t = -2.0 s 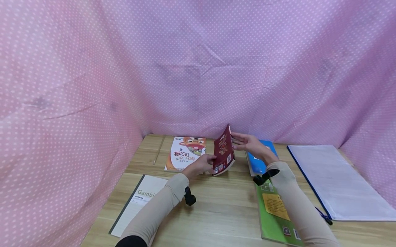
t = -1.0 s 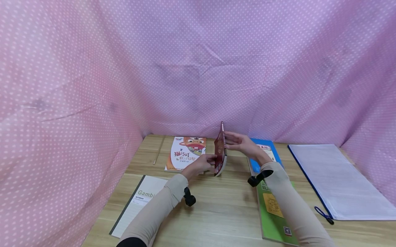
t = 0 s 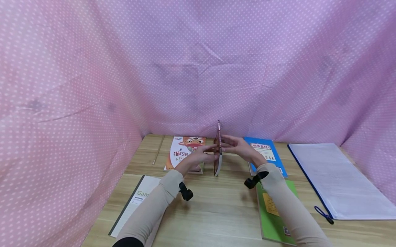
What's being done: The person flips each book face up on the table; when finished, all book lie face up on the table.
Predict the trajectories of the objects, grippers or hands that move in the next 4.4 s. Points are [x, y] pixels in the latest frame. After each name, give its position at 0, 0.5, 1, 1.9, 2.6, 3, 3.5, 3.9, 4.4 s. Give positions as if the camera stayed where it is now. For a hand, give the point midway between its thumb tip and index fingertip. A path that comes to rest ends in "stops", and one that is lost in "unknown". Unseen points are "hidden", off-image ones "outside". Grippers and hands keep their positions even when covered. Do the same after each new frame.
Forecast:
dark red illustrated book: [218, 149] [217, 149] [214, 149] [207, 150] [205, 151] [203, 151] [204, 152] [209, 153] [212, 154]
left hand: [217, 151] [216, 143] [212, 143] [201, 144] [194, 146] [190, 148] [190, 150] [193, 153] [196, 155]
right hand: [220, 143] [218, 145] [214, 146] [209, 146] [210, 149] [209, 149] [211, 149] [216, 150] [220, 151]

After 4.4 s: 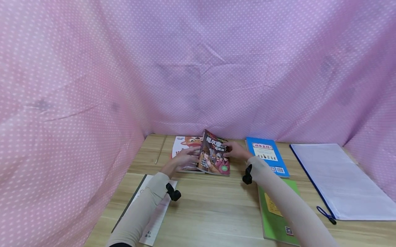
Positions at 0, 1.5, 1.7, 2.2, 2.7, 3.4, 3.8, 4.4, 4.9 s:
dark red illustrated book: [214, 154] [222, 155] [223, 155] stops
left hand: [198, 155] [206, 158] [206, 158] stops
right hand: [221, 151] [229, 151] stops

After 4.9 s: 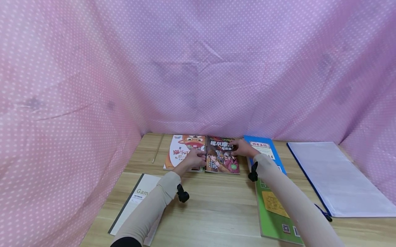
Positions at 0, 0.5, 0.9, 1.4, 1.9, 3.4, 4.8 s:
left hand: [205, 160] [205, 160] [205, 160] [206, 160] [206, 160] [241, 160] [250, 168]
right hand: [229, 150] [229, 150] [229, 150] [228, 150] [229, 150] [255, 144] [265, 145]

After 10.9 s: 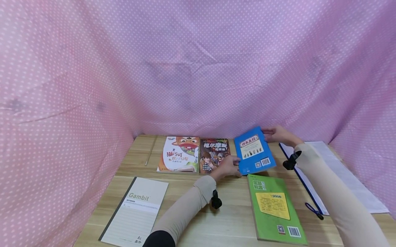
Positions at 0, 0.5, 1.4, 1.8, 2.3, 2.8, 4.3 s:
blue illustrated book: [254, 151] [252, 149] [247, 147] [243, 147] [240, 147] [234, 148] [226, 151]
left hand: [242, 169] [241, 170] [240, 168] [240, 160] [238, 150] [232, 143] [216, 143]
right hand: [263, 134] [258, 133] [251, 133] [247, 135] [242, 139] [236, 146] [232, 155]

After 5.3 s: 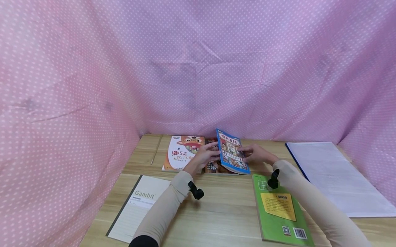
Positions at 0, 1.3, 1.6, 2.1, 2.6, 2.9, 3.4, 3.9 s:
blue illustrated book: [233, 152] [242, 153] [246, 154] [248, 154] [251, 155] [253, 155] stops
left hand: [218, 147] [228, 151] [231, 152] [233, 153] [236, 154] [237, 155] stops
right hand: [240, 156] [251, 157] [254, 158] [257, 158] [260, 158] [262, 159] stops

